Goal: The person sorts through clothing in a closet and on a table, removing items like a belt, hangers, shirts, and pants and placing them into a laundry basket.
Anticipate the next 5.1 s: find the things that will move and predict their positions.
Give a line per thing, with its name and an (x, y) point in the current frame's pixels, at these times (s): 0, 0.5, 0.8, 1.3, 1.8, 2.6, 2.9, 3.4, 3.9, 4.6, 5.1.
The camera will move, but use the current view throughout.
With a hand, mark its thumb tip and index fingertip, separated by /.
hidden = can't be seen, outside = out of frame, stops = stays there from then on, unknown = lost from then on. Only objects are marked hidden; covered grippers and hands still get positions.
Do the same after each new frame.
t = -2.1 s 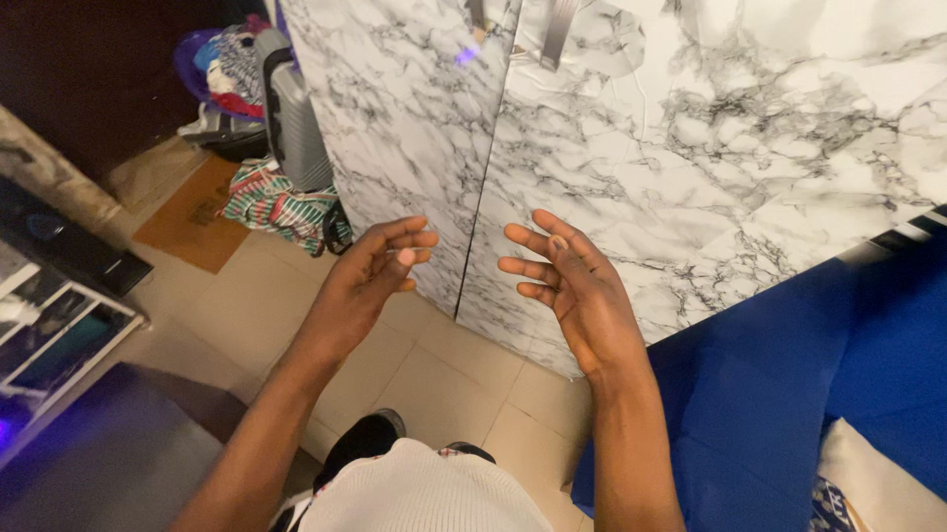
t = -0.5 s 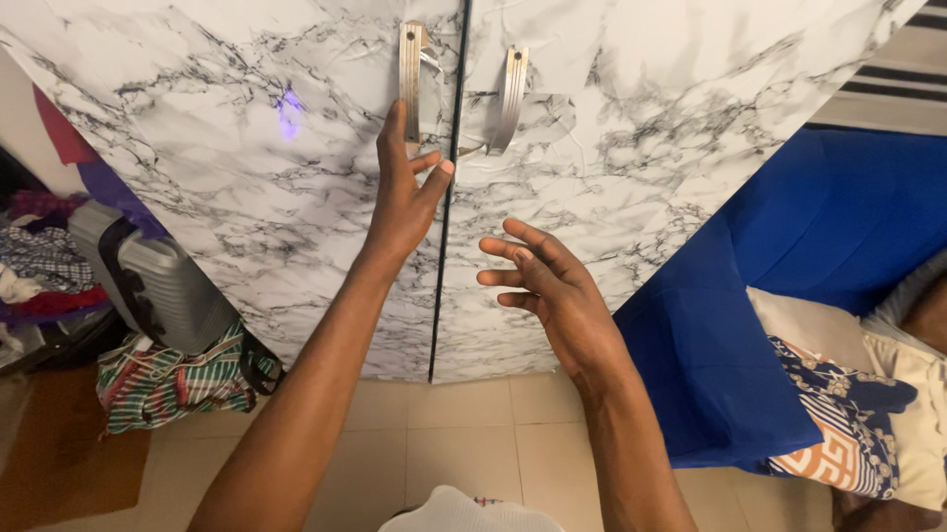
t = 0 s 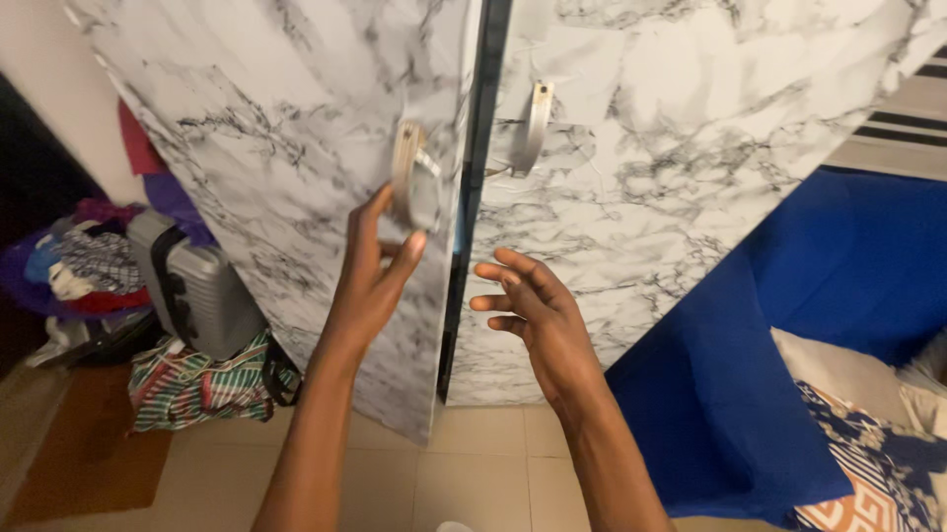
marble-patterned wardrobe door: (303, 185) (49, 324) outside stops
black belts: hidden hidden hidden hidden hidden outside outside outside outside (268, 161) (256, 390)
left hand: (422, 235)/(390, 182) outside outside (50, 222)/outside outside outside outside outside outside outside (57, 334)/(24, 300)
right hand: (511, 278)/(497, 255) (468, 297)/(456, 272) (437, 292)/(425, 270) (455, 164)/(441, 137) (351, 11)/outside outside outside outside (216, 79)/(248, 42) (400, 280)/(408, 250) (412, 406)/(394, 375)

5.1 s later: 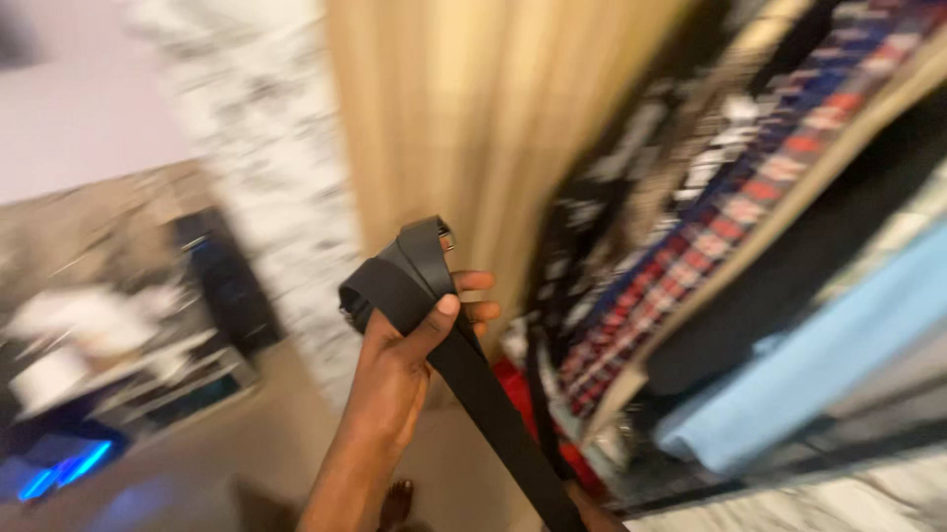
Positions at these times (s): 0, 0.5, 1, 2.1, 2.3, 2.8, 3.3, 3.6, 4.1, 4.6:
black belts: (481, 399) outside outside outside outside outside stops
left hand: (446, 297)/(446, 249) outside outside outside outside outside outside outside outside (692, 350)/(717, 308)
right hand: (548, 507)/(558, 463) outside outside outside outside outside outside outside outside (812, 396)/(853, 309)

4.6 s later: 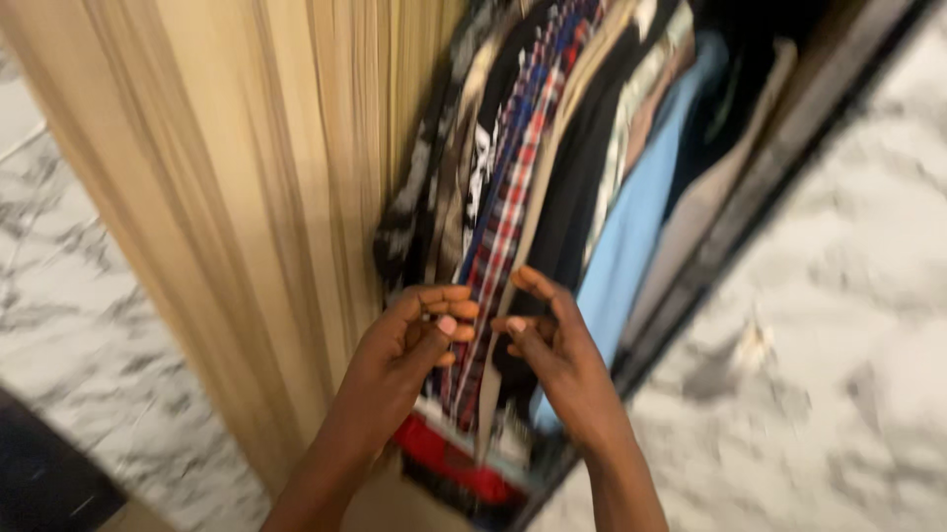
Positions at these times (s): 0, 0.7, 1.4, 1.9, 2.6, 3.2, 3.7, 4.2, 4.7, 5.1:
bunch of green hangers: hidden outside (497, 14) (461, 33) (338, 386) outside outside outside outside outside
left hand: (446, 318)/(459, 296) (454, 60)/(454, 32) (498, 33)/(501, 38) (464, 32)/(462, 32) (372, 459)/(333, 415) outside unknown
right hand: (517, 323)/(524, 275) (482, 106)/(499, 59) (418, 74)/(449, 32) (427, 92)/(452, 50) (365, 414)/(366, 393) outside outside outside outside outside

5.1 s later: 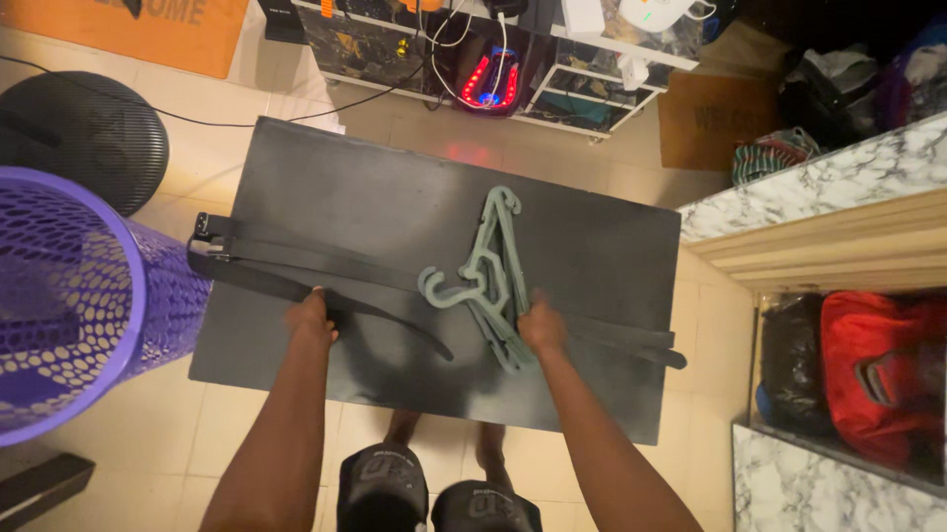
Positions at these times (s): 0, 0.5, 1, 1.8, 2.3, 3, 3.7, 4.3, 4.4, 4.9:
black belts: (385, 296) (401, 307) (481, 311) (472, 271) stops
left hand: (322, 286)/(320, 304) (451, 330)/(445, 343) (431, 284)/(438, 279) (574, 328)/(568, 315) outside outside unknown
right hand: (526, 316)/(539, 294) (456, 355)/(459, 314) (757, 384)/(747, 353) (619, 335)/(650, 314) outside outside unknown

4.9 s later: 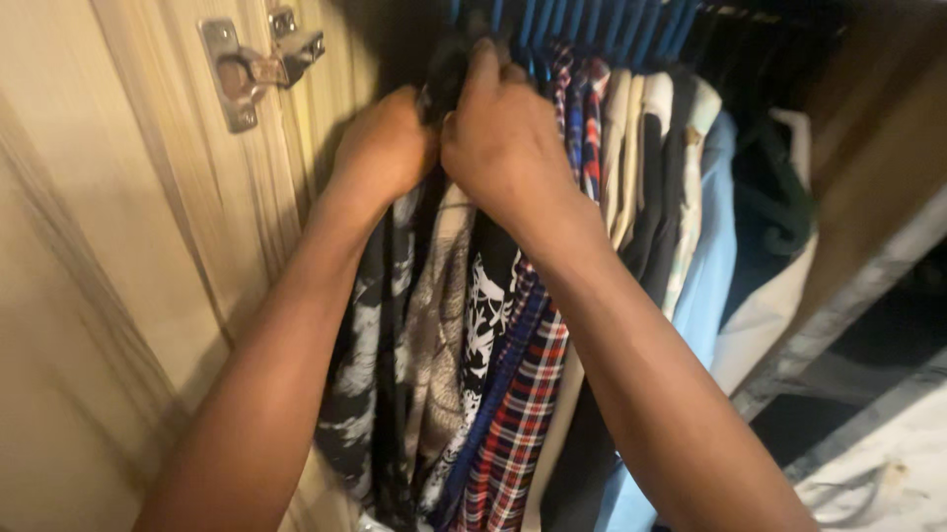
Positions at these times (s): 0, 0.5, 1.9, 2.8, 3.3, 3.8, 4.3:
black and grey patterned shirt on blue hanger: (370, 318) (383, 291) outside hidden hidden hidden hidden
brown plaid shirt on blue hanger: (438, 318) (448, 306) outside hidden hidden hidden hidden
left hand: (440, 123)/(420, 109) (432, 86)/(442, 79) unknown
right hand: (460, 112)/(495, 35) (461, 71)/(508, 24) outside unknown

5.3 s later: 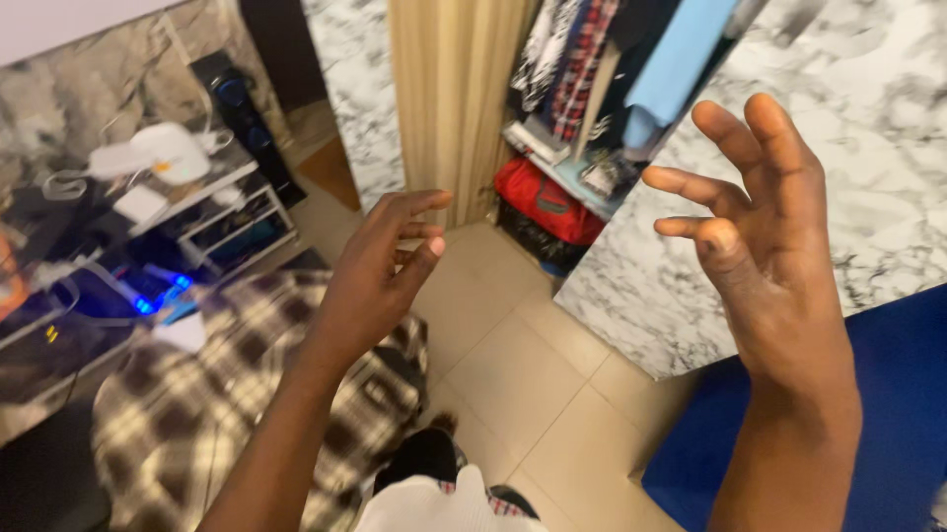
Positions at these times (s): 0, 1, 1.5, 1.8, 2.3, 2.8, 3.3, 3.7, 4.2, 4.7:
black shirt with dense white print on blue hanger: (543, 52) (543, 52) (543, 52) (543, 52) outside outside outside outside (464, 148) (467, 227)
black shirt with white streaks on blue hanger: hidden hidden hidden hidden outside outside outside outside outside (552, 115)
left hand: (443, 244)/(446, 199) outside outside outside outside outside outside outside outside (476, 37)/(454, 26)
right hand: (696, 229)/(761, 100) outside outside outside outside outside outside outside outside (550, 55)/(542, 22)

